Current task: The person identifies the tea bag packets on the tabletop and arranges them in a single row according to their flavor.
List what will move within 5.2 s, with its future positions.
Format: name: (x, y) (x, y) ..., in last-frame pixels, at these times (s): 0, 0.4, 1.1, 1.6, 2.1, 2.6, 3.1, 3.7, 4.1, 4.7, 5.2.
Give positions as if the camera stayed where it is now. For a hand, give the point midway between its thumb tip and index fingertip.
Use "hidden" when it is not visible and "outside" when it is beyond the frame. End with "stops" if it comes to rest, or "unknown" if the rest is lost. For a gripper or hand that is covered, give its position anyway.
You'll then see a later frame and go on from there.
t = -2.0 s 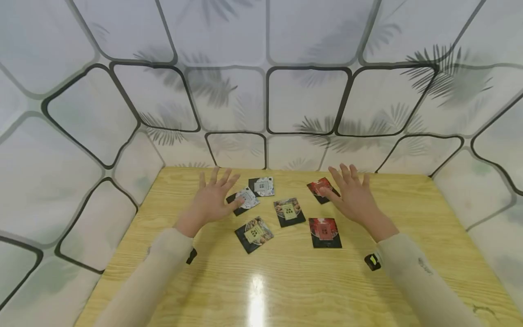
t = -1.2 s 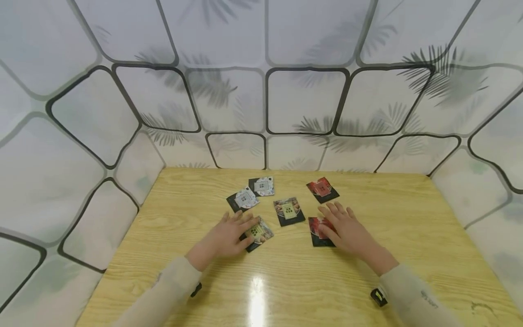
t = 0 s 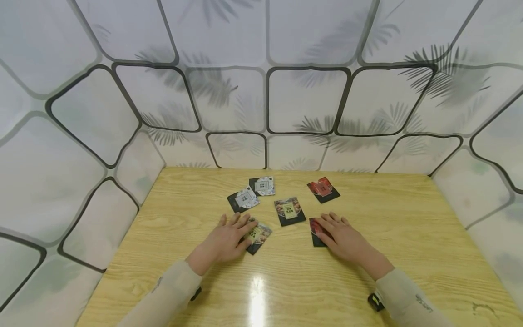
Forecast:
yellow and black tea bag packet: (254, 236) (246, 239) (224, 241) (200, 238) (187, 237) stops
yellow and black tea bag packet: (289, 212) (289, 212) (289, 212) (289, 212) (289, 212) (289, 212) (289, 212) (282, 218) (273, 222) (251, 230) (236, 234)
left hand: (255, 229) (247, 233) (225, 235) (202, 232) (188, 231) stops

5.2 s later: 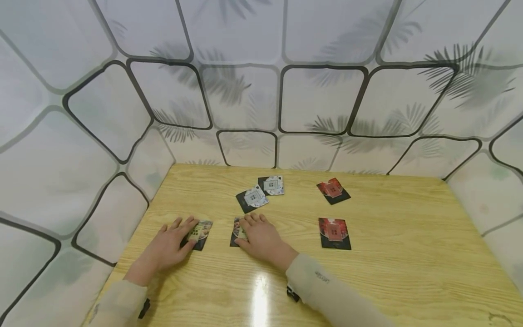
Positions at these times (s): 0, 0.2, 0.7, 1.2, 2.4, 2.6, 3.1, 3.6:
yellow and black tea bag packet: (245, 233) (242, 234) (233, 234) (227, 235) stops
right hand: (238, 229) (233, 230) (225, 231) (220, 231) (229, 228) (243, 229) (276, 225) (305, 224)

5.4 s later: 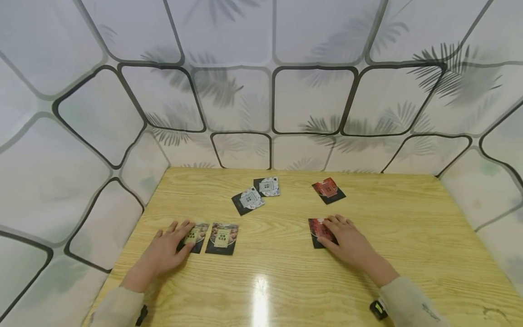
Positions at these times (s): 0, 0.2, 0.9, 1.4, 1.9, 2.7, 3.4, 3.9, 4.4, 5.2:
red and black tea bag packet: (324, 233) (320, 233) (305, 234) (292, 237) (281, 239) (267, 242) (261, 243) (258, 243) stops
right hand: (320, 229) (316, 229) (299, 231) (284, 235) (274, 236) (259, 238) (253, 239) (250, 240) (253, 234) (308, 193)

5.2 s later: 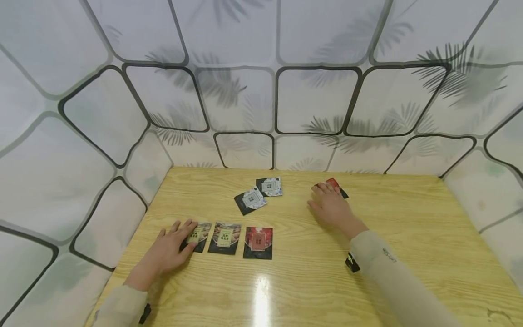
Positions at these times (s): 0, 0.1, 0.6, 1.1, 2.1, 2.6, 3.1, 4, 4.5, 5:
red and black tea bag packet: (331, 191) (331, 191) (331, 190) (331, 192) (328, 197) (328, 202) (327, 207) (322, 220) (313, 229) (302, 237)
right hand: (310, 194) (314, 192) (323, 187) (326, 187) (325, 194) (323, 199) (321, 205) (317, 218) (308, 226) (296, 234)

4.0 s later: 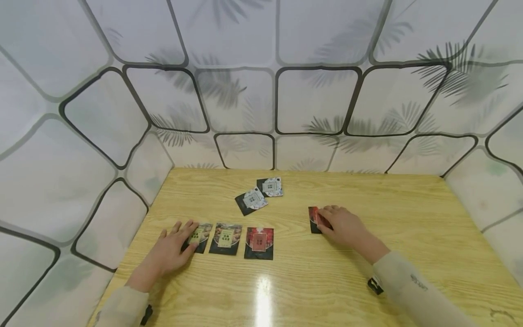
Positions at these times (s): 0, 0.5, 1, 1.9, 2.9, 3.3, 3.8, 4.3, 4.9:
red and black tea bag packet: (323, 220) (313, 229) (303, 237) (291, 243) stops
right hand: (318, 218) (309, 227) (297, 235) (284, 243) (285, 243) (281, 236) (263, 216) (250, 204) (245, 207)

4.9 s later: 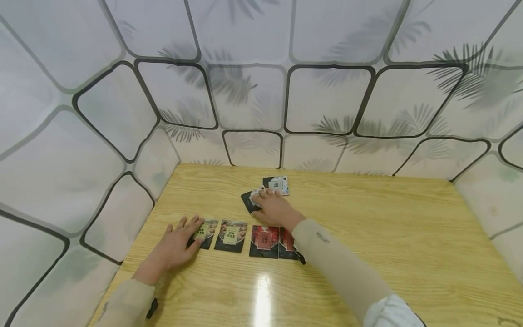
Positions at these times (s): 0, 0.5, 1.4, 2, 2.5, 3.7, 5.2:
white and black tea bag packet: (257, 200) (266, 201) (291, 206) (306, 207) (315, 213) (330, 231) (334, 242)
white and black tea bag packet: (275, 185) (275, 185) (280, 188) (289, 194) stops
right hand: (251, 205) (261, 207) (287, 210) (304, 211) (313, 215) (323, 231) (326, 243)

